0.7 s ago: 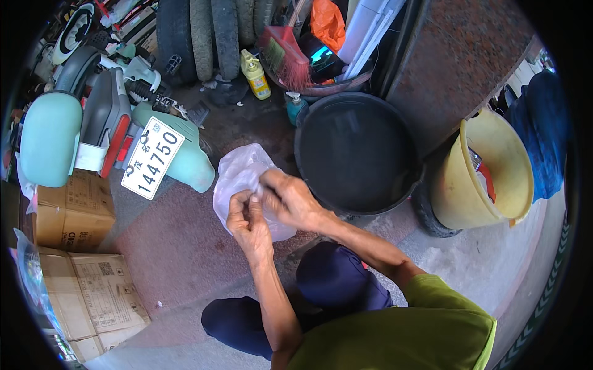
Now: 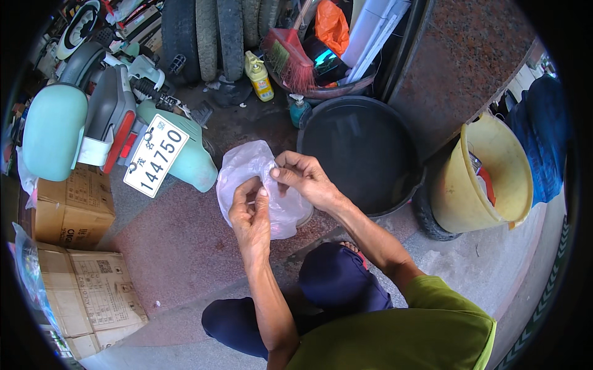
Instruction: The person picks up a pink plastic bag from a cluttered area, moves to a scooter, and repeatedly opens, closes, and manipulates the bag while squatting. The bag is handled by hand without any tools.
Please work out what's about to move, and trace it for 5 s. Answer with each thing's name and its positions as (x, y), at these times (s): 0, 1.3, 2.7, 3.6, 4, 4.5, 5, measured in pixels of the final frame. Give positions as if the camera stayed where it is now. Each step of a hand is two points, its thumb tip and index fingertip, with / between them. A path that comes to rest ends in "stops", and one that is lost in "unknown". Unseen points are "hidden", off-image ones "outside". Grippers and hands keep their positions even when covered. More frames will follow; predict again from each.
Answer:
pink plastic bag: (258, 185) (247, 184) (270, 181) (266, 189) (269, 183) (269, 185) (270, 175)
left hand: (264, 187)/(262, 184) (257, 197)/(256, 193) (247, 198)/(262, 182) (222, 183)/(236, 184) (195, 206)/(205, 202) (196, 197)/(203, 197) (279, 213)/(276, 204)
right hand: (272, 173)/(271, 174) (272, 196)/(270, 189) (249, 184)/(246, 163) (280, 164)/(278, 166) (325, 140)/(323, 142) (270, 170)/(267, 129) (271, 118)/(268, 110)

